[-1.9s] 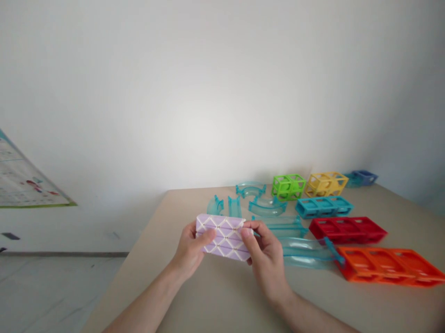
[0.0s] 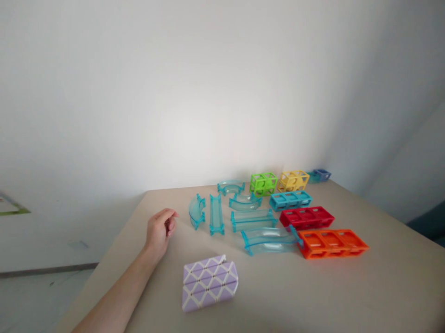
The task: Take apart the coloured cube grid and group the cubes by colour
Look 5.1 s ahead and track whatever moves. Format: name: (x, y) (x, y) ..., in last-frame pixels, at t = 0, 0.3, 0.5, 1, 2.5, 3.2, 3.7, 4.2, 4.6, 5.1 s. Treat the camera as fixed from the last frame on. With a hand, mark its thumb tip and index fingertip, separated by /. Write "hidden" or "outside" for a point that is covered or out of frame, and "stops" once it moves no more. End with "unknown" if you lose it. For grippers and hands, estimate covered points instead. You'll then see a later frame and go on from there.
purple and white snake puzzle: (209, 282) (209, 282) (209, 279) (209, 274) (202, 273) stops
curved clear teal track: (196, 211) (196, 211) (196, 211) (196, 211) (185, 201) (182, 209) (184, 209) (182, 197) (179, 198) (172, 195)
straight clear teal track: (216, 214) (216, 214) (216, 214) (216, 214) (216, 214) (216, 214) (200, 198) (186, 181) (175, 185) (178, 189)
left hand: (174, 211)/(176, 217) (171, 210)/(172, 216) (172, 210)/(173, 217) (181, 212)/(182, 211) (185, 218)/(186, 208) (175, 215)/(176, 210) (194, 222)/(192, 206) (189, 209)/(189, 191) (187, 208)/(187, 194) (186, 202)/(186, 199)

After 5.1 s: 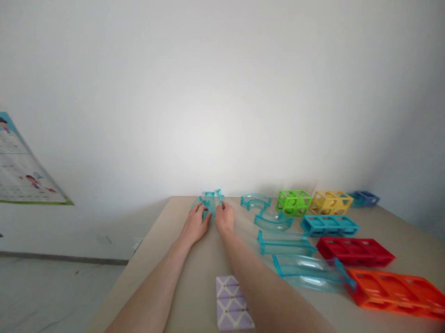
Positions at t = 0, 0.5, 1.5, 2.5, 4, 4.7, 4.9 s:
straight clear teal track: (212, 202) (216, 201) (225, 203) stops
curved clear teal track: (256, 201) (256, 201) (250, 188) (211, 203) hidden hidden hidden
curved clear teal track: (273, 222) (273, 222) (273, 222) (273, 222) (195, 207) (204, 207) (205, 206)
left hand: (210, 213)/(210, 210) (212, 221)/(214, 205) (210, 213)/(206, 199) (204, 210)/(203, 208) (195, 207)/(194, 205) (195, 218)/(197, 198) (194, 219)/(197, 199)
right hand: (215, 206)/(218, 203) (223, 206)/(225, 202) (229, 194)/(232, 191) (216, 207)/(215, 201) (208, 213)/(196, 197) (223, 211)/(225, 199) (221, 210)/(224, 198)

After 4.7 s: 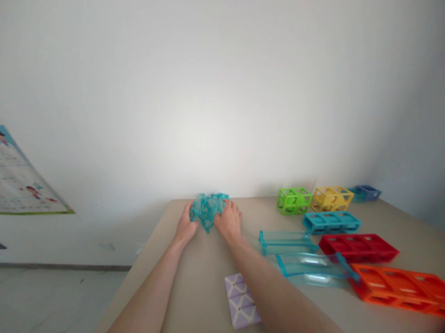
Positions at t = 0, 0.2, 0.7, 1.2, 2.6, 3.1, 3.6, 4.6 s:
straight clear teal track: (287, 242) (287, 242) (271, 244) (263, 216) (245, 207) (239, 206) stops
wavy clear teal track: (316, 267) (316, 267) (316, 267) (316, 267) (316, 267) (316, 267) (316, 267) (288, 235)
left hand: (195, 221)/(196, 201) (195, 221)/(196, 202) (191, 223)/(195, 201) (189, 217)/(190, 202) (205, 222)/(209, 207) (210, 216)/(208, 206) (209, 217)/(208, 208) (229, 230)/(224, 208)
right hand: (223, 213)/(224, 201) (220, 212)/(224, 199) (287, 266)/(267, 238) (267, 222)/(261, 217) (246, 219)/(240, 218) (244, 219)/(238, 212) (243, 227)/(240, 207) (251, 228)/(242, 203)

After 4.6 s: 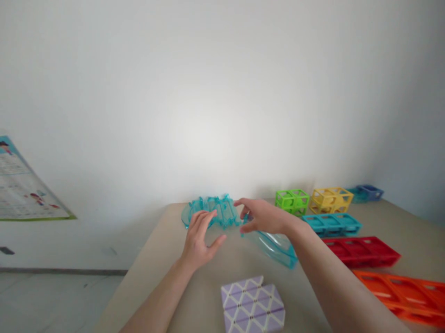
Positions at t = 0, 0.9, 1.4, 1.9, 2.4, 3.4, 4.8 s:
purple and white snake puzzle: (252, 306) (252, 306) (252, 306) (252, 306) (247, 256) (231, 284) (239, 288)
wavy clear teal track: (271, 243) (244, 182) (218, 210) (224, 212) stops
left hand: (222, 236)/(217, 213) (195, 216)/(191, 208) (203, 220)/(203, 206) (198, 221)/(197, 209) (229, 242)/(233, 236) (237, 249)/(237, 252) (237, 249)/(233, 260)
right hand: (244, 233)/(236, 207) (245, 188)/(243, 178) (228, 219)/(222, 210) (223, 244)/(219, 227) (242, 260)/(251, 242) (251, 271)/(236, 254) (250, 260)/(244, 258)

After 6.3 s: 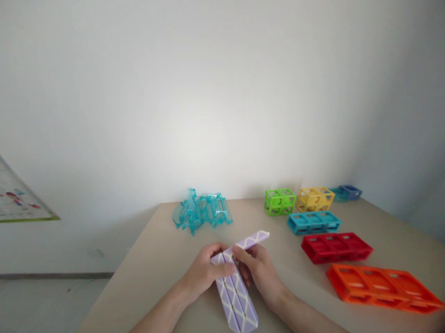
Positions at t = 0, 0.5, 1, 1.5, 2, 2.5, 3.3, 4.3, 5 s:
purple and white snake puzzle: (234, 285) (232, 280) (228, 287) (232, 290) (222, 286) (229, 263) (227, 245) (226, 248) (231, 249)
left hand: (237, 267)/(233, 260) (234, 258)/(230, 261) (228, 273)/(244, 276) (222, 288)/(241, 291) (234, 273)/(235, 266) (230, 249)/(229, 251) (222, 242)/(223, 256) (211, 243)/(211, 242) (227, 253)/(222, 241)
right hand: (232, 245)/(235, 263) (237, 245)/(235, 254) (245, 259)/(230, 256) (249, 271)/(227, 263) (237, 248)/(224, 248) (236, 246)/(231, 238) (229, 267)/(225, 255) (240, 243)/(231, 247) (236, 249)/(236, 244)

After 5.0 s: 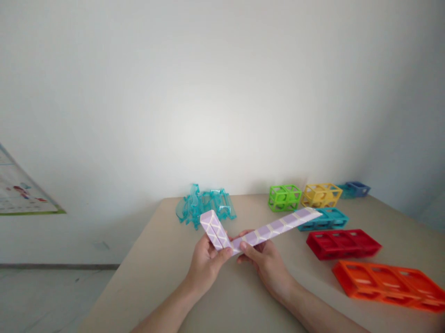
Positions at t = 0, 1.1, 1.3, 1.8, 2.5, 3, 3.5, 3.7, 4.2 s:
purple and white snake puzzle: (236, 243) (240, 253) (241, 243) (243, 249) (244, 246) (263, 232) (271, 233) (273, 255) (271, 239)
left hand: (232, 247)/(227, 236) (238, 268)/(239, 255) (234, 252)/(233, 241) (243, 267)/(245, 270) (241, 258)/(242, 267) (233, 247)/(233, 257) (230, 238)/(228, 242) (223, 232)/(218, 233) (222, 243)/(231, 236)
right hand: (241, 243)/(240, 238) (246, 238)/(243, 246) (250, 238)/(249, 236) (247, 246)/(248, 241) (243, 249)/(246, 235) (255, 232)/(262, 222) (247, 244)/(256, 236) (244, 254)/(255, 245) (254, 247)/(262, 236)

